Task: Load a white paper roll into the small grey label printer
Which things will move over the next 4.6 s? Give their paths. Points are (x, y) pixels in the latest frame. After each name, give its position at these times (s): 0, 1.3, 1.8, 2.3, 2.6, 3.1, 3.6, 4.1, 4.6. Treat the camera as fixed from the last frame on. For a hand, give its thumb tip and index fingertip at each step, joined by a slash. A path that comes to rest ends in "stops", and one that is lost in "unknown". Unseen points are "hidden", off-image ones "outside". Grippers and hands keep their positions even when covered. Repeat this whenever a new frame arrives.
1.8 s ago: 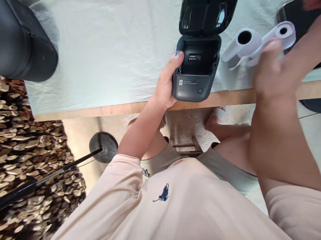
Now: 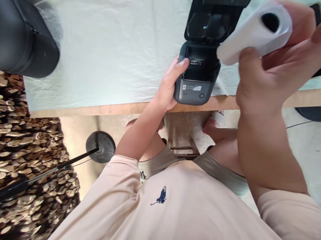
small grey label printer: (198, 70) (195, 68) (197, 67) (201, 64) (200, 69) (198, 71) (198, 70) (199, 69) (202, 67)
white paper roll with wide black core: (253, 33) (196, 68) (197, 69) (200, 73) (197, 87) (194, 90) (195, 88) (194, 86) (202, 67)
left hand: (188, 60)/(196, 60) (193, 68)/(194, 58) (194, 76)/(184, 38) (197, 81)/(188, 39) (198, 81)/(185, 42) (192, 62)/(193, 48) (180, 59)/(194, 56) (181, 62)/(189, 62) (187, 59)/(196, 53)
right hand: (246, 56)/outside (203, 85)/(200, 79) (201, 76)/(226, 32) (228, 51)/(225, 25) (220, 65)/(217, 49) (206, 73)/(217, 36) (208, 72)/(217, 32) (207, 78)/(226, 28) (225, 49)/(230, 42)

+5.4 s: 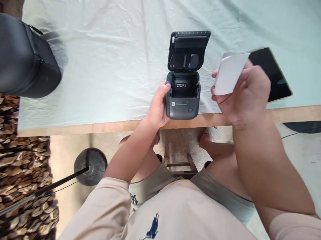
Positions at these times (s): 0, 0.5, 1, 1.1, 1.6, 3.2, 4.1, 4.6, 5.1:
white paper roll with wide black core: (230, 73) (210, 80) (210, 87) stops
white paper roll with narrow core: (241, 80) (241, 80) (241, 80) (242, 79) (251, 68) (183, 92) (182, 101) (190, 103) (177, 113)
left hand: (170, 83)/(178, 83) (170, 83)/(178, 81) (171, 83)/(180, 84) (172, 83)/(180, 84) (172, 84)/(181, 83) (178, 89)/(185, 82) (181, 93)/(182, 80) (185, 103)/(176, 71) (151, 92)/(163, 85)
right hand: (230, 71)/(219, 64) (204, 90)/(214, 76) unknown

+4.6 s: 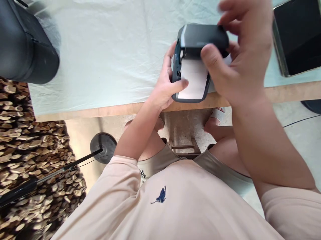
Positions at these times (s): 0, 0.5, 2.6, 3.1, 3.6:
small grey label printer: (195, 63) (183, 66) (187, 76) (190, 75) (190, 78)
white paper roll with narrow core: (194, 75) (180, 90) (185, 96) (188, 96) (187, 98)
left hand: (189, 79)/(179, 39) (151, 69)/(164, 60) unknown
right hand: (207, 57)/(218, 13) (209, 75)/(218, 29) (197, 78)/(206, 52) (196, 81)/(207, 50) (199, 81)/(206, 51)

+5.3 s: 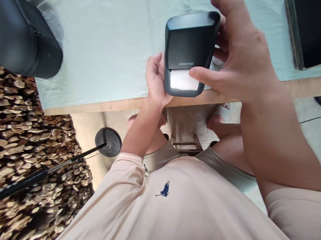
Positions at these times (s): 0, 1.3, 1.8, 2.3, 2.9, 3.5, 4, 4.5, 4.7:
small grey label printer: (190, 55) (194, 55) (194, 54) (195, 55) (196, 55) (196, 63) (195, 57) (201, 59) (203, 52)
white paper roll with wide black core: (239, 47) (239, 47) (239, 47) (239, 47) (259, 16) (211, 45) (194, 56) (200, 65) (199, 65)
white paper roll with narrow core: (183, 80) hidden (286, 12) (290, 26) stops
right hand: (197, 73)/outside outside unknown

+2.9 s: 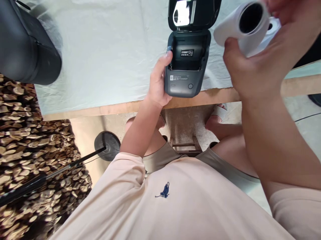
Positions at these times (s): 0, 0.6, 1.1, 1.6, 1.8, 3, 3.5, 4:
small grey label printer: (187, 61) (188, 67) (186, 62) (192, 64) (193, 58) (190, 64) (188, 65) (193, 63)
white paper roll with wide black core: (241, 25) (200, 51) (186, 61) (192, 69) (192, 69) (187, 84) (183, 84) (194, 64)
left hand: (171, 52)/(187, 52) (182, 59)/(189, 55) (173, 55)/(187, 56) (183, 75)/(186, 52) (180, 75)/(185, 50) (167, 58)/(186, 50) (166, 63)/(171, 69) (179, 61)/(188, 58)
right hand: (231, 47)/(254, 9) (200, 61)/(196, 40) (189, 72)/(187, 68) (216, 41)/outside (223, 37)/(225, 7) (198, 61)/(205, 23) (196, 79)/(213, 10) (244, 14)/outside

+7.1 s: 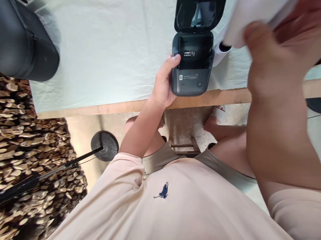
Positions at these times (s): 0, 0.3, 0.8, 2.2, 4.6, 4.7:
small grey label printer: (193, 61) (193, 66) (193, 65) (194, 64) (185, 62) (187, 66)
white paper roll with narrow core: (233, 41) (206, 47) (203, 51) (199, 55) (223, 60) (216, 69)
left hand: (177, 55)/(186, 60) (186, 57)/(190, 52) (183, 57)/(191, 52) (182, 57)/(191, 57) (172, 46)/(173, 46) (185, 51)/(193, 35)

